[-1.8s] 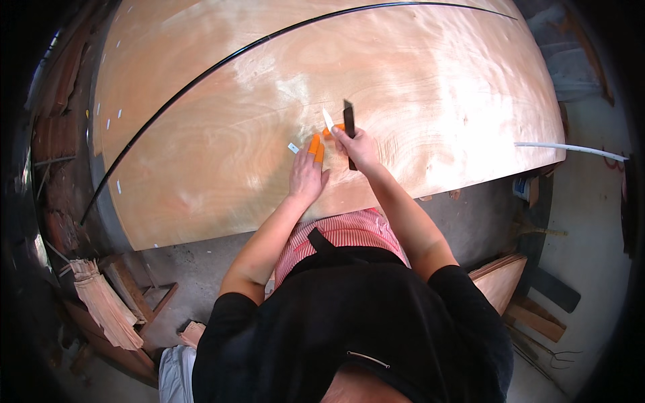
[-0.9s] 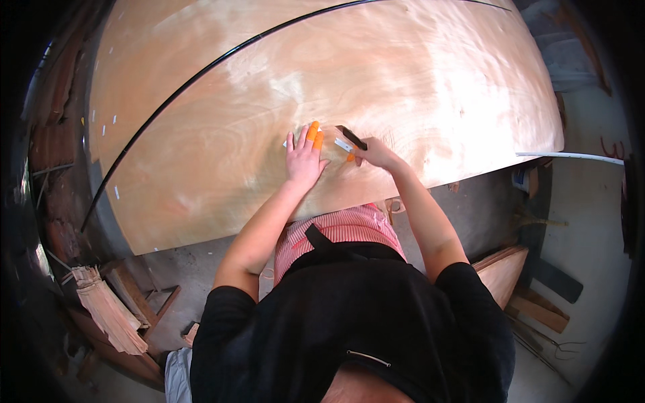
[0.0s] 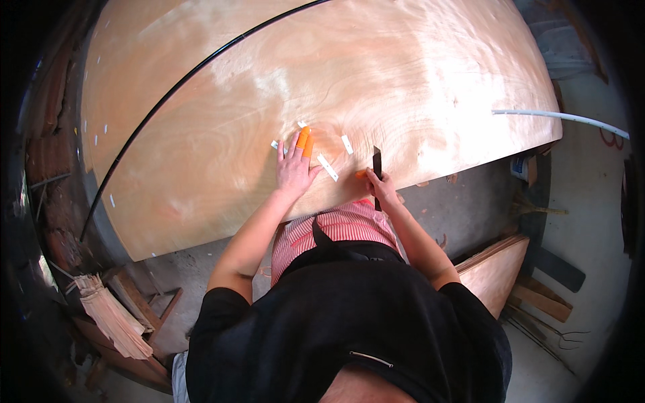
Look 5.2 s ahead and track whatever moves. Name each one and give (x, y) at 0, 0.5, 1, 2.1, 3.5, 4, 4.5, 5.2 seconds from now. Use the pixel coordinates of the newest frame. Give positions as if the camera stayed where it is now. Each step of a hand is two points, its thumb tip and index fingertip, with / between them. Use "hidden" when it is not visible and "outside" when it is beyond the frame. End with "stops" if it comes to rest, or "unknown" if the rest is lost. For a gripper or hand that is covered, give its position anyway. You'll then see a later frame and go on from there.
black utility knife: (377, 171) (379, 177) (316, 187) (166, 200) (95, 144) (137, 235) (164, 261) (128, 248)
long black rod: (222, 49) (222, 49) (222, 49) (167, 182) (124, 157) (112, 213) (115, 215) (121, 256)
large veneer sheet with patched knot: (317, 91) (317, 91) (317, 91) (317, 91) (197, 115) (196, 125) (221, 157) (237, 148)
left hand: (321, 168)/(310, 138) (217, 172)/(191, 161) (235, 217)/(208, 205) (165, 309)/(157, 301) (90, 232)/(92, 226) (103, 228)/(107, 228) (113, 223)/(114, 223) (101, 246)/(110, 240)
right hand: (368, 169)/(366, 179) (371, 170)/(370, 184) (311, 195)/(316, 201) (159, 201)/(162, 199) (95, 145)/(97, 138) (134, 233)/(135, 226) (158, 262)/(160, 257) (121, 239)/(126, 241)

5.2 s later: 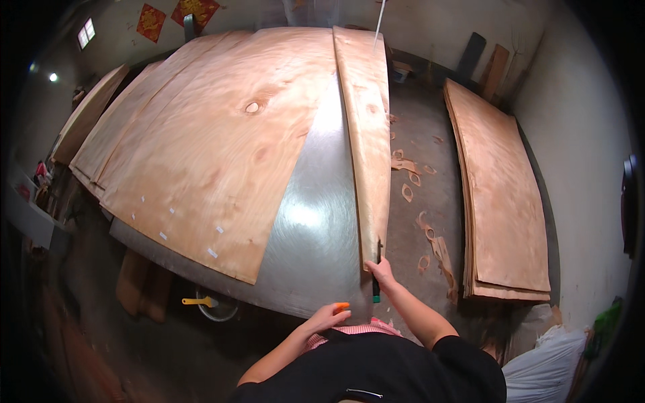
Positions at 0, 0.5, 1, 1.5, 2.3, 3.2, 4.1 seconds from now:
black utility knife: (379, 255) (421, 265) (513, 296) (545, 296) (556, 288) (554, 256) (544, 269)
long black rod: (376, 287) (406, 293) (500, 323) (540, 315) (552, 310) (557, 270) (542, 278)
large veneer sheet with patched knot: (367, 136) (401, 143) (488, 203) (505, 206) (512, 207) (501, 178) (476, 206)
left hand: (348, 312)/(348, 305) (323, 303)/(323, 300) (406, 306)/(401, 306) (437, 275)/(431, 286) (438, 280)/(439, 280) (446, 252)/(446, 255) (437, 270)/(437, 272)
right hand: (366, 261)/(369, 261) (410, 262)/(411, 266) (509, 296)/(509, 300) (540, 296)/(540, 300) (549, 292)/(550, 295) (549, 258)/(550, 262) (538, 271)/(544, 269)

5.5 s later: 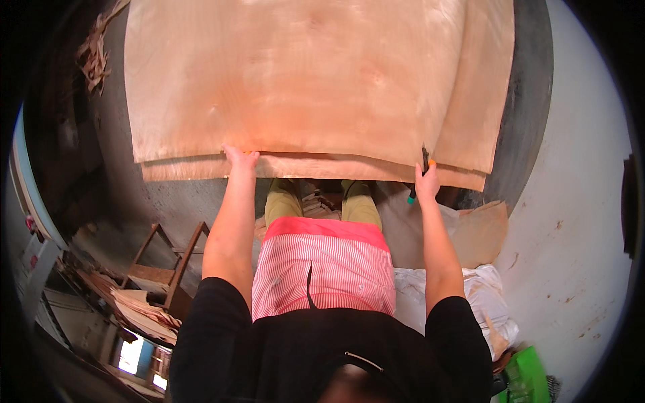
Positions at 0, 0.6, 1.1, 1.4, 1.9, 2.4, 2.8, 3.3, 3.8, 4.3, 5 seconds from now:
black utility knife: (425, 164) hidden hidden hidden (460, 118) (466, 93) (464, 92) (461, 120) (426, 162) (353, 230) hidden
long black rod: (413, 193) (445, 200) (525, 120) (491, 62) (432, 46) (432, 46) (432, 46) (432, 46) outside outside hidden
large veneer sheet with patched knot: (302, 60) (362, 3) outside stops
ring-shaped veneer scrap: outside outside outside outside outside outside outside (326, 92) (264, 160) (164, 253) (83, 264)
left hand: (221, 142)/(239, 139) (321, 151)/(312, 127) (365, 127)/(357, 104) (339, 105)/(330, 84) (314, 26)/(308, 3) outside outside (296, 165)/(300, 129) (258, 222)/(248, 192) (209, 269)/(186, 254) (126, 264)/(109, 259)
right hand: (417, 164)/(430, 161) (428, 209)/(431, 214) (468, 224)/(469, 230) (444, 176)/(446, 180) (460, 119)/(467, 113) (469, 95)/(479, 89) (468, 95)/(478, 88) (458, 118)/(466, 116) (424, 163)/(432, 165) (350, 238)/(360, 234) (165, 252)/(172, 247)

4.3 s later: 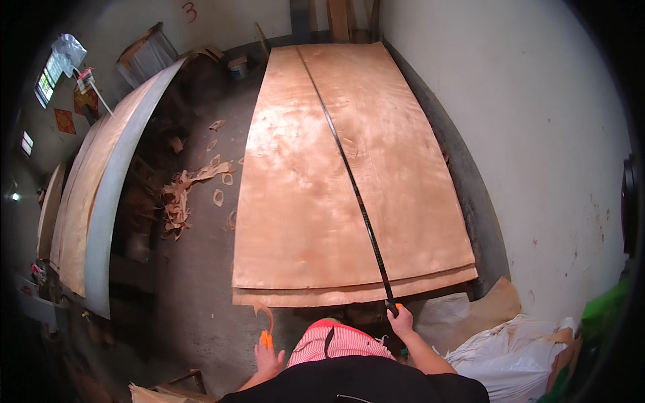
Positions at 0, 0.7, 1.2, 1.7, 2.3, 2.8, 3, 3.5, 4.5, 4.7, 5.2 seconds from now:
black utility knife: (389, 306) hidden hidden (140, 220) (122, 231) (110, 235) (108, 233) (109, 234) (119, 234) (126, 232) (106, 243)
long black rod: (347, 166) (196, 195) (151, 201) (118, 179) (98, 179) (95, 185) (96, 185) (98, 188) (102, 190) (105, 185) (92, 194)
large veneer sheet with oval hole: (86, 191) (86, 191) (86, 191) (86, 191) (86, 191) (70, 233) (71, 233) (59, 223) (81, 223) (87, 221) (79, 213)
ring-shaped veneer scrap: (264, 317) (164, 309) (124, 278) hidden hidden hidden hidden hidden hidden hidden hidden
left hand: (285, 353)/(270, 336) (202, 336)/(185, 327) (153, 299)/(140, 290) (114, 283)/(109, 280) (91, 288)/(86, 291) (83, 289)/(82, 296) (76, 289)/(79, 295) (48, 263)/(49, 263) (109, 291)/(111, 291) (121, 290)/(126, 292) (106, 248)/(113, 247)
right hand: (389, 311)/(394, 309) (276, 304)/(282, 302) (187, 262)/(190, 263) (138, 227)/(141, 229) (123, 231)/(124, 243) (109, 234)/(112, 243) (108, 234)/(111, 242) (109, 235)/(112, 242) (118, 234)/(118, 242) (126, 234)/(126, 241) (105, 241)/(105, 240)

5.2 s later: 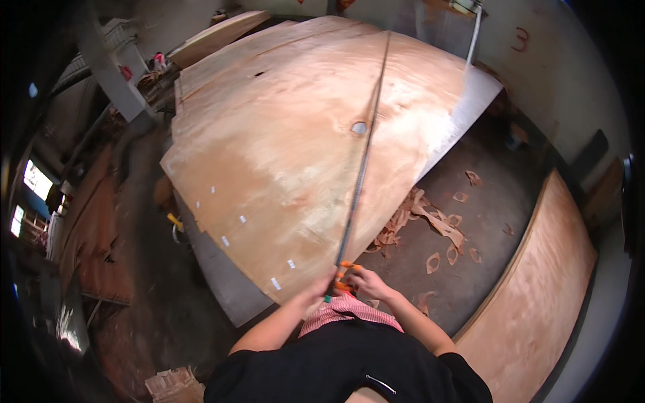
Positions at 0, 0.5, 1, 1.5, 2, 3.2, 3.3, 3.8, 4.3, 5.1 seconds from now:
black utility knife: (348, 279) (437, 258) (434, 170) (438, 154) (446, 131) (426, 199) (419, 204) (372, 226) (294, 262) (282, 317)
long black rod: (365, 161) (300, 152) stops
large veneer sheet with oval hole: (312, 156) (315, 141) (315, 141) (334, 132) (334, 133) (317, 170) stops
left hand: (333, 270)/(342, 275) (302, 208)/(299, 204) (402, 201)/(406, 211) (381, 192)/(387, 194) (381, 204)/(384, 206) (391, 308)/(395, 310) (388, 320)/(392, 324) (375, 324)/(377, 325) (346, 366)/(352, 363) outside
right hand: (351, 278)/(345, 265) (437, 266)/(440, 253) (440, 177)/(438, 167) (435, 153)/(438, 158) (441, 130)/(441, 135) (426, 204)/(424, 209) (418, 208)/(416, 213) (377, 232)/(375, 235) (298, 268)/(297, 271) (290, 324)/(291, 325)

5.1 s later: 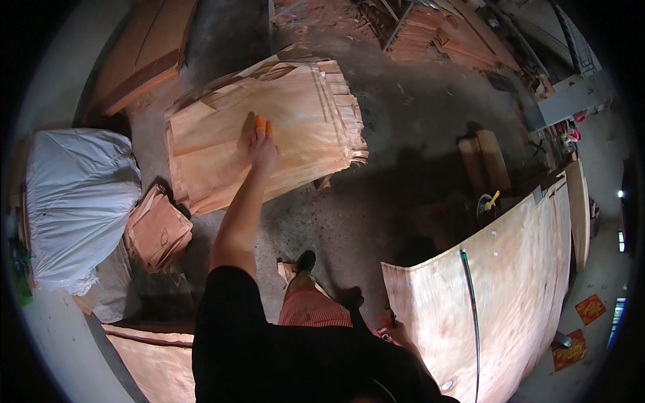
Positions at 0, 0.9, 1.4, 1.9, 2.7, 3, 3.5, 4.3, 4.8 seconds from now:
black utility knife: (392, 318) (357, 368) (343, 385) (369, 399) outside (428, 400) (431, 374) (448, 381) (445, 379)
small veneer sheet with leaf-shaped cutouts: (257, 131) (256, 61) (480, 185) (497, 313) (455, 362) (455, 363) (453, 357) stops
left hand: (271, 140)/(268, 123) (231, 60)/(221, 64) (474, 220)/(470, 201) (525, 318)/(527, 312) (433, 374)/(442, 373) (428, 382)/(440, 377) (440, 367)/(450, 364) (437, 376)/(449, 364) (440, 376)/(450, 366)
right hand: (385, 325)/(380, 321) (374, 343)/(369, 339) (337, 387)/(335, 383) (340, 402)/(338, 400) outside outside/(424, 401) (423, 384)/(426, 379) (451, 387)/(450, 383) (446, 388)/(446, 384)

